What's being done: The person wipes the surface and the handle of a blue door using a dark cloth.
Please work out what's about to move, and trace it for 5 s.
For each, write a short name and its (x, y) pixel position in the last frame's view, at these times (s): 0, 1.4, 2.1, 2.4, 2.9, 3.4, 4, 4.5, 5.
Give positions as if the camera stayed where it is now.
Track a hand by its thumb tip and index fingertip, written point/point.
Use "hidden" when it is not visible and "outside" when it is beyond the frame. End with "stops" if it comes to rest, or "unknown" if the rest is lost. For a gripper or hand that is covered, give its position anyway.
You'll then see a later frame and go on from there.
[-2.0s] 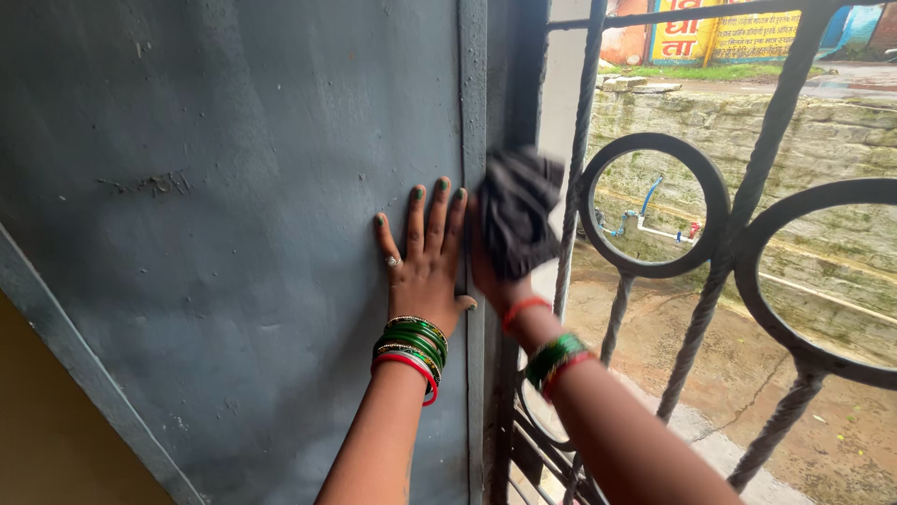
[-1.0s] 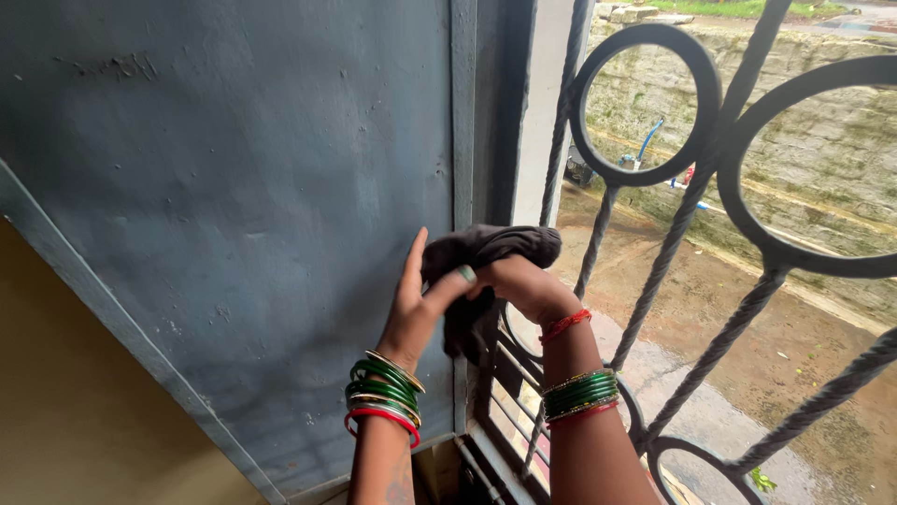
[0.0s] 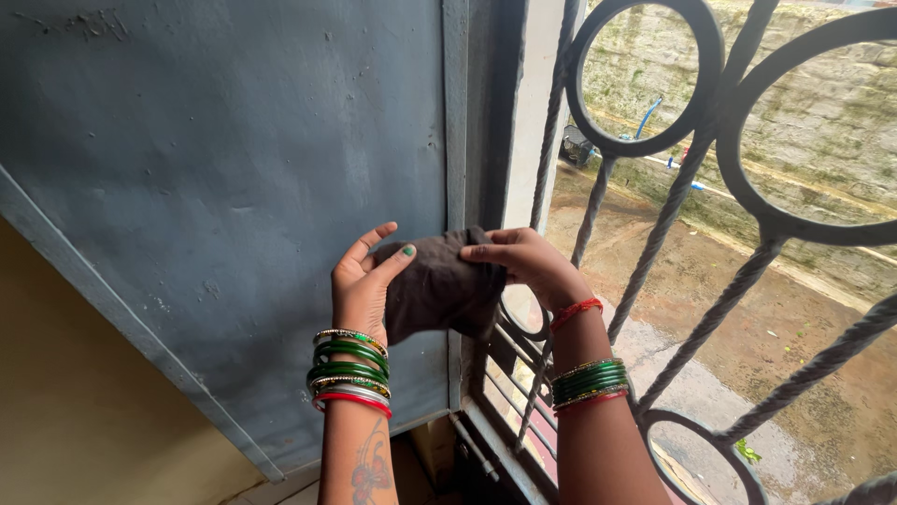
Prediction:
dark cloth: (442, 285) (421, 50) (478, 30) (490, 88) (245, 222) (130, 217) (85, 200) outside outside
blue metal door panel: (266, 147) (266, 147) (266, 147) (266, 147) (287, 164) (269, 167) (348, 186) (382, 175) (470, 115)
left hand: (412, 254)/(396, 226) (365, 245)/(365, 223) (273, 250)/(252, 219) (156, 261)/(86, 245) (57, 245)/(67, 232) (44, 240)/(56, 222) (227, 188)/(183, 154) (277, 131)/(318, 182) (508, 155)/(490, 185)
right hand: (467, 253)/(469, 253) (445, 102)/(456, 14) (490, 56)/outside (467, 117)/(512, 82) (289, 246)/(207, 230) (181, 268)/(58, 243) (126, 240)/outside outside outside

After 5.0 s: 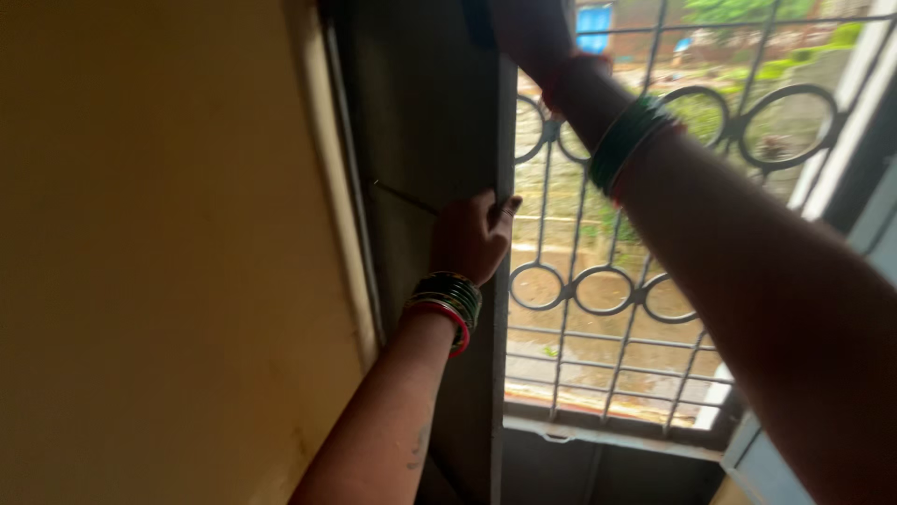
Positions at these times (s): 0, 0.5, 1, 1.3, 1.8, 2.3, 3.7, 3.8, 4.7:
dark cloth: (479, 22) (500, 59) outside outside (566, 31) (534, 108) (575, 134) (567, 155) (539, 274)
left hand: (517, 198)/(499, 223) (526, 196)/(508, 212) (533, 182)/(518, 197) (534, 184)/(519, 199) (543, 174)/(533, 190) (492, 192)/(488, 215) (509, 154)/(537, 101) (503, 158)/(538, 101) (538, 222)/(564, 209)
right hand: (489, 21)/outside (517, 94)/(544, 0) (550, 39)/outside (572, 31)/outside (578, 20)/outside (533, 122)/(548, 83) (559, 144)/(559, 130) (549, 160)/(552, 152) (520, 261)/(537, 259)

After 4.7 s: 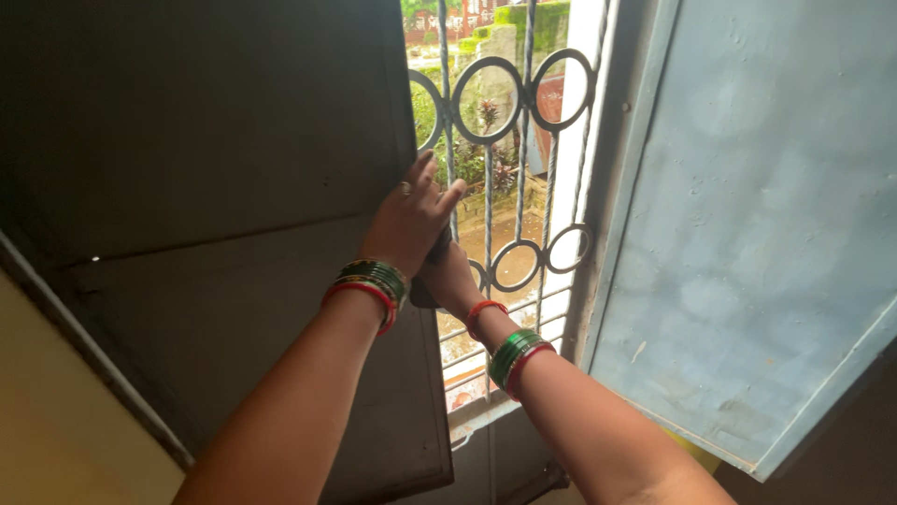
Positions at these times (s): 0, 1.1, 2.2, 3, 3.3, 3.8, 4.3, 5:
dark cloth: (433, 260) (589, 268) outside outside outside outside outside outside
blue metal door panel: (245, 227) (255, 225) (357, 285) stops
blue metal door panel: (750, 196) (750, 196) outside (844, 165) outside outside outside hidden
left hand: (437, 204)/(458, 180) (422, 237)/(423, 229) (742, 274)/(781, 217) (763, 274)/(781, 213) (887, 255)/(876, 174) (842, 272)/(812, 182) (826, 279)/(794, 191) (865, 271)/(845, 190)
right hand: (410, 256)/(420, 247) (590, 279)/(579, 270) outside outside outside outside unknown

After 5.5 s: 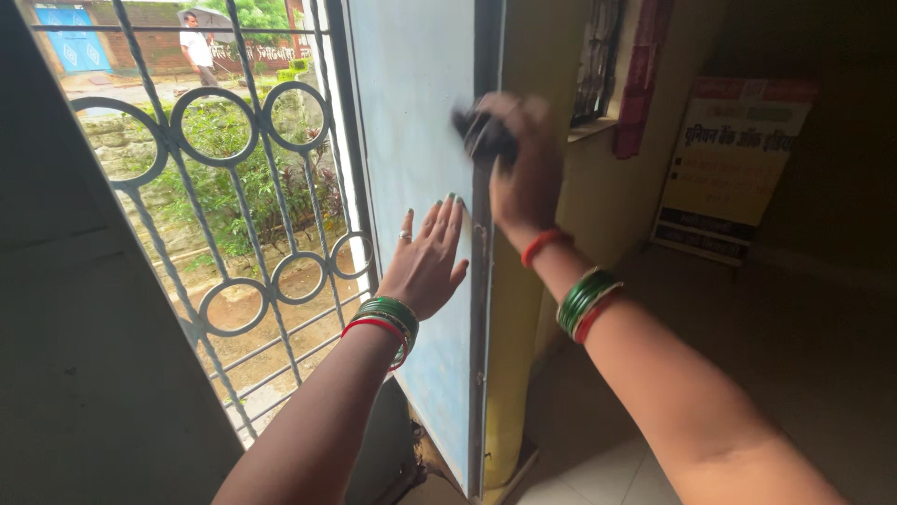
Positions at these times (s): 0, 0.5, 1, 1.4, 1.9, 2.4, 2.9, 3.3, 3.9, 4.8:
dark cloth: (485, 137) (507, 43) (546, 89) (558, 81) (543, 161) (543, 121) (537, 193) (536, 260) (517, 198) (377, 157)
blue metal door panel: (423, 182) (431, 179) (444, 178) (449, 176) (439, 177) (442, 177) (449, 176) (451, 180) (503, 156) (503, 156)
left hand: (466, 262)/(454, 201) (479, 259)/(472, 201) (512, 245)/(497, 192) (532, 239)/(507, 188) (527, 241)/(501, 188) (524, 244)/(506, 189) (510, 245)/(514, 183) (506, 247)/(518, 183) (497, 202)/(504, 205) (351, 198)/(367, 186)
right hand: (504, 143)/(488, 108) (507, 73)/(532, 35) (537, 98)/(560, 72) (545, 98)/(563, 80) (536, 154)/(545, 152) (537, 127)/(548, 113) (538, 198)/(551, 182) (539, 269)/(550, 261) (513, 163)/(502, 188) (383, 150)/(389, 131)

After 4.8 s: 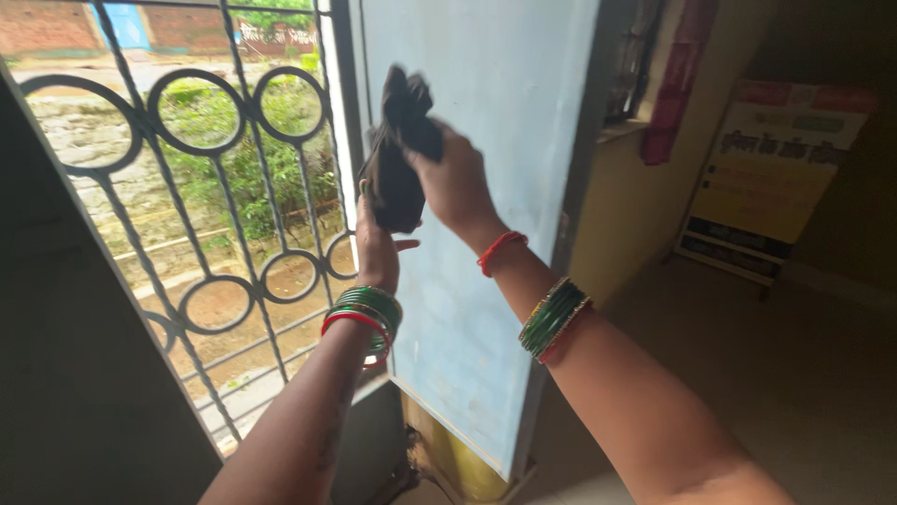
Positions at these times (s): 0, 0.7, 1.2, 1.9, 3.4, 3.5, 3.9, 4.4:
dark cloth: (398, 151) (365, 116) (358, 107) (355, 58) (364, 34) (364, 36) outside hidden
left hand: (364, 196)/(381, 183) (363, 165)/(356, 151) (361, 157)/(346, 118) (364, 129)/(349, 86) (342, 85)/(333, 46) (341, 84)/(332, 45) (355, 101)/(336, 49) (360, 104)/(338, 54)
right hand: (406, 144)/(413, 120) (368, 115)/(363, 92) (365, 112)/(368, 109) (357, 74)/(370, 61) (362, 79)/(373, 54) (362, 89)/(372, 65) (363, 10)/outside unknown

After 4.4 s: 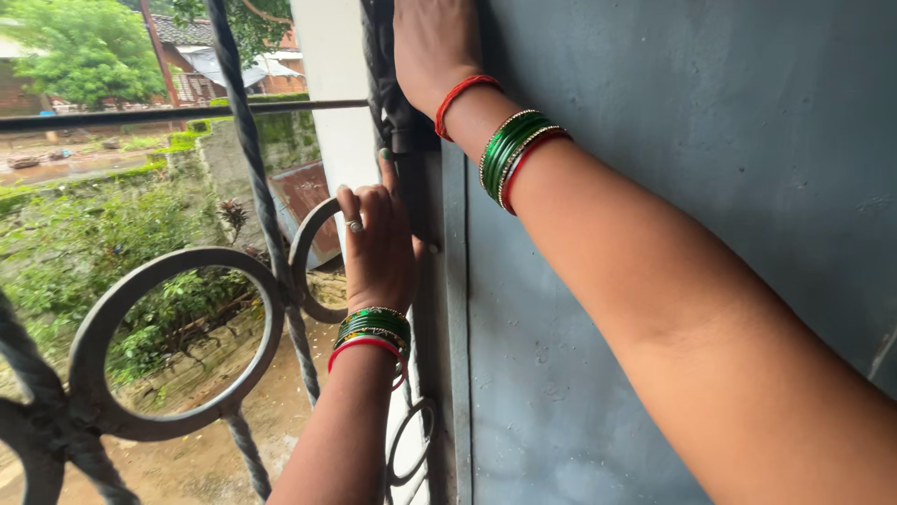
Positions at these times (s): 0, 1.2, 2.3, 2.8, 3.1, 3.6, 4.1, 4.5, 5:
dark cloth: hidden (422, 177) (419, 218) (426, 279) (426, 221) (402, 153) (418, 185) (427, 263) (400, 208)
left hand: (410, 230)/(378, 157) (393, 231)/(383, 159) (390, 240)/(389, 168) (398, 228)/(395, 159) (400, 268)/(386, 204) (386, 293)/(379, 237) stops

